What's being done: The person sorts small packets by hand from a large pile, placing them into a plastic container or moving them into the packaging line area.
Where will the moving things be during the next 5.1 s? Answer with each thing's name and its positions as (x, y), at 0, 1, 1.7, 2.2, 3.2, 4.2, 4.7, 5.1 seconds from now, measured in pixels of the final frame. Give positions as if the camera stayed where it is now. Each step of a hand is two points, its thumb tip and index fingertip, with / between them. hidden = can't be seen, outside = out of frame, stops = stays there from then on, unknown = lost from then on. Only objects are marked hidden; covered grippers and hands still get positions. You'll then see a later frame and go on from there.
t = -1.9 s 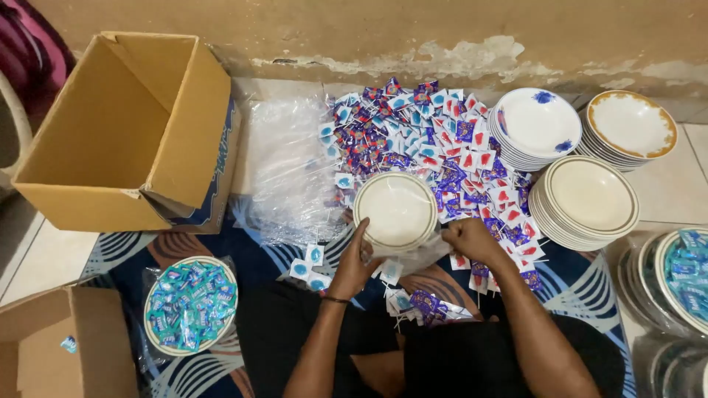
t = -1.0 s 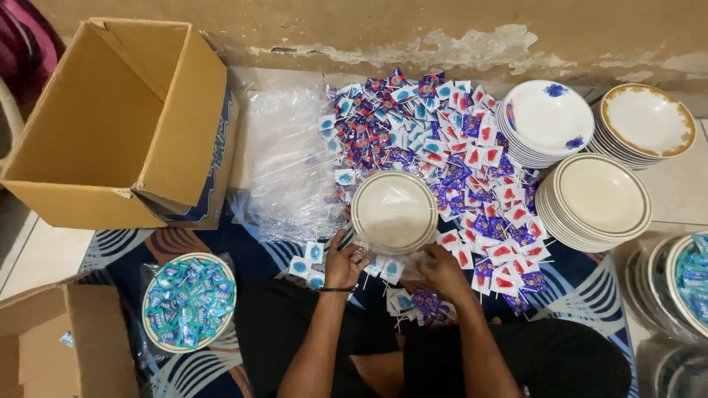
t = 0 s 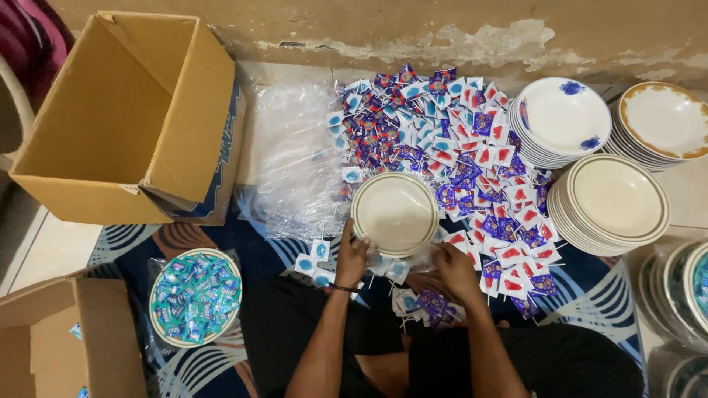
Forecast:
left hand: (366, 238)/(348, 218) (378, 255)/(357, 211) (353, 239)/(345, 210) (370, 242)/(355, 218) (359, 234)/(344, 217) (370, 241)/(357, 215) (368, 239)/(351, 215) (374, 240)/(353, 209)
right hand: (431, 251)/(430, 248) (418, 248)/(430, 244) (392, 272)/(404, 258) (421, 247)/(420, 245) (413, 253)/(415, 244) (418, 247)/(423, 246) (422, 238)/(422, 232) (470, 212)/(474, 203)

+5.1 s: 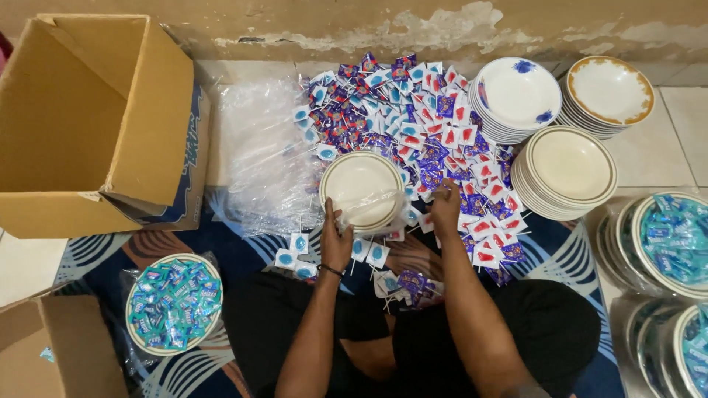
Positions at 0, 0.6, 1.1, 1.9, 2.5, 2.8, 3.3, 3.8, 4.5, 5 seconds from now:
purple lollipop packet: hidden hidden (390, 225) (355, 198) stops
white and red lollipop packet: hidden hidden hidden hidden hidden hidden hidden hidden (458, 188) (433, 207)
left hand: (350, 226)/(326, 197) (350, 228)/(324, 200) (345, 226)/(334, 198) (333, 256)/(332, 249) (330, 261)/(330, 236) (320, 247)/(317, 219) (353, 220)/(364, 195) (361, 225)/(355, 200) (380, 259)/(350, 229) (390, 262)/(396, 249)
right hand: (439, 190)/(443, 181) (431, 210)/(440, 213) (374, 229)/(381, 226) (377, 236)/(376, 214) (394, 202)/(386, 197) (397, 221)/(388, 215) (402, 215)/(392, 209) (401, 218)/(393, 215) (444, 216)/(458, 201) (436, 207)/(435, 202)

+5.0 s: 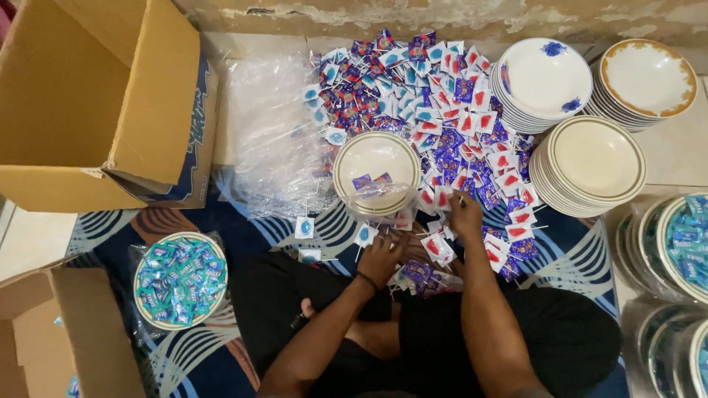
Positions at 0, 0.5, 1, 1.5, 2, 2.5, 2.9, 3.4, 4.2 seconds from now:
white and blue lollipop packet: (365, 234) (354, 232) (354, 223) (357, 192) (360, 164) stops
white and red lollipop packet: (444, 198) (424, 188) (403, 176) (378, 163) stops
left hand: (396, 253)/(403, 239) (379, 250)/(392, 225) (363, 232)/(345, 190) (371, 213)/(375, 184) (344, 230)/(315, 200) (372, 240)/(328, 215) (360, 245)/(339, 217) (361, 224)/(334, 207) (328, 204)/(301, 199)
right hand: (447, 198)/(447, 192) (472, 193)/(463, 191) (436, 191)/(424, 187) (396, 222)/(388, 206) (400, 221)/(389, 215) (428, 224)/(463, 199) (443, 210)/(452, 208) (451, 203)/(456, 203) (447, 222)/(447, 224)

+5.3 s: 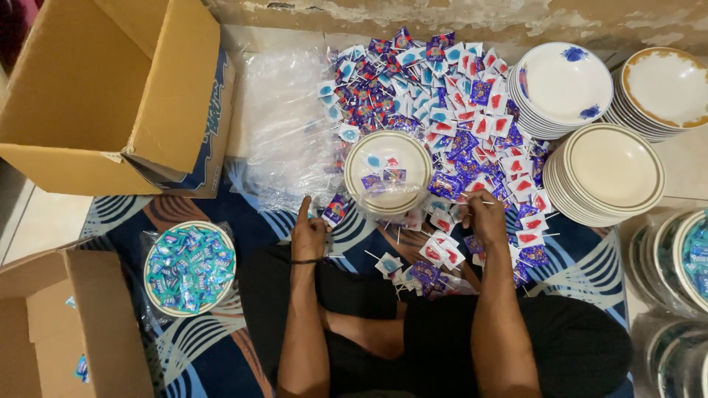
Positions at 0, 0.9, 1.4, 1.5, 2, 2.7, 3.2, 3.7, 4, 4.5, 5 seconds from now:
purple lollipop packet: (446, 187) (382, 185) (380, 177) stops
purple and red lollipop packet: (335, 210) (390, 197) stops
purple and red lollipop packet: hidden hidden hidden hidden hidden hidden hidden hidden (336, 225) (341, 213) (373, 198)
white and blue lollipop packet: hidden hidden hidden hidden hidden hidden (460, 210) (466, 194) (460, 217) (460, 225) (459, 207)
left hand: (321, 223)/(308, 199) (375, 215)/(361, 184) (377, 216)/(374, 191) (388, 226)/(385, 196) (344, 197)/(334, 170) (334, 225)/(335, 187) (331, 249)/(332, 214) (328, 247)/(338, 222) (336, 234)/(336, 197) (340, 221)/(336, 188) (368, 209)/(379, 184)
right hand: (472, 200)/(465, 197) (401, 221)/(402, 201) (399, 223)/(394, 211) (393, 232)/(386, 214) (453, 191)/(448, 188) (454, 204)/(458, 187) (470, 195)/(464, 193) (485, 194)/(475, 184) (464, 208)/(460, 206) (465, 213)/(462, 214) (466, 204)/(460, 199)

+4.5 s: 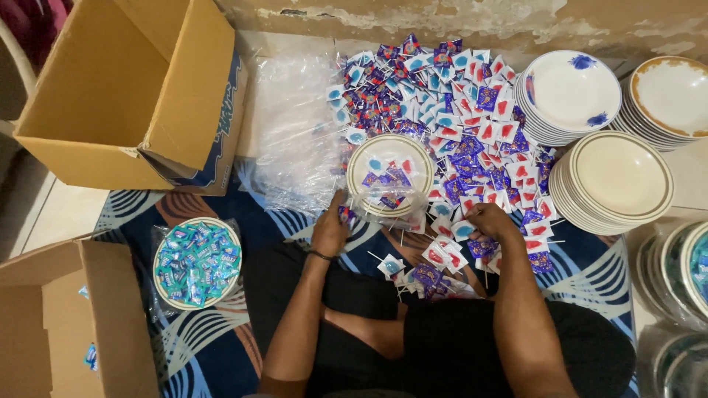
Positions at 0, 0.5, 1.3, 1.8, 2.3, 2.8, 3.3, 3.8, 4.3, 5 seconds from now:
purple and red lollipop packet: (346, 214) (378, 200) (381, 195) hidden hidden hidden hidden hidden hidden hidden
white and blue lollipop packet: (464, 230) (464, 212) (453, 202) (418, 228) hidden hidden hidden hidden hidden hidden
white and blue lollipop packet: (391, 265) (391, 265) (391, 265) (391, 265) (391, 265) (391, 265) (392, 266) (393, 266) (399, 270) (379, 232)
left hand: (345, 222)/(342, 190) (372, 211)/(383, 187) (390, 230)/(391, 201) (364, 213)/(350, 183) (366, 214)/(356, 187) (336, 212)/(317, 187) (395, 281)/(414, 254) (398, 279)/(407, 256) (399, 280)/(415, 258) (380, 234)/(376, 205)
right hand: (469, 218)/(466, 219) (470, 209)/(464, 204) (473, 198)/(458, 189) (429, 213)/(415, 216) (382, 221)/(380, 197) (433, 206)/(423, 208) (450, 215)/(462, 194) (480, 206)/(489, 193) (477, 206)/(481, 193) (460, 231)/(461, 210)

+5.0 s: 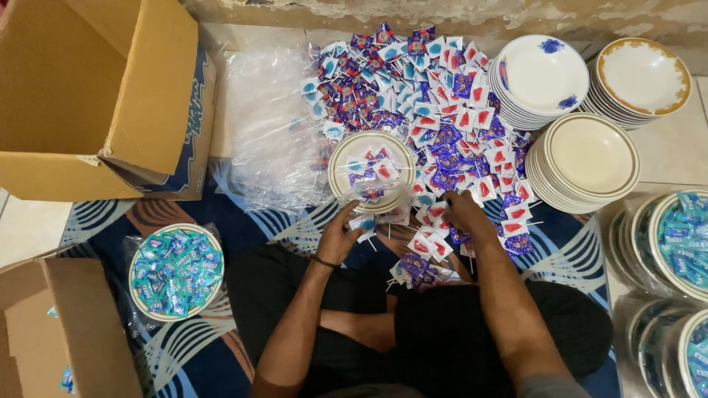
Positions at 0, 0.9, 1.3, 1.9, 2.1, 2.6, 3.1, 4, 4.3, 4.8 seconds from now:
white and red lollipop packets: hidden hidden (463, 203) (405, 196) (373, 202) (369, 173) stops
purple lollipop packet: (414, 265) (414, 265) (414, 265) (414, 265) (414, 265) (414, 265) (394, 244) (359, 206) (377, 197) (377, 197)
left hand: (364, 228)/(357, 199) (368, 206)/(373, 189) (351, 206)/(333, 183) (345, 201)/(330, 185) (341, 204)/(334, 185) (347, 208)/(346, 186) (431, 281)/(438, 270) (352, 217)/(349, 189) (359, 206)/(368, 188) (357, 212)/(357, 187)
right hand: (443, 219)/(443, 199) (445, 209)/(448, 198) (462, 194)/(458, 188) (413, 207)/(401, 196) (378, 213)/(378, 218) (412, 184)/(399, 182) (431, 217)/(458, 186) (401, 227)/(406, 198) (405, 225)/(406, 207) (422, 195)/(423, 176)

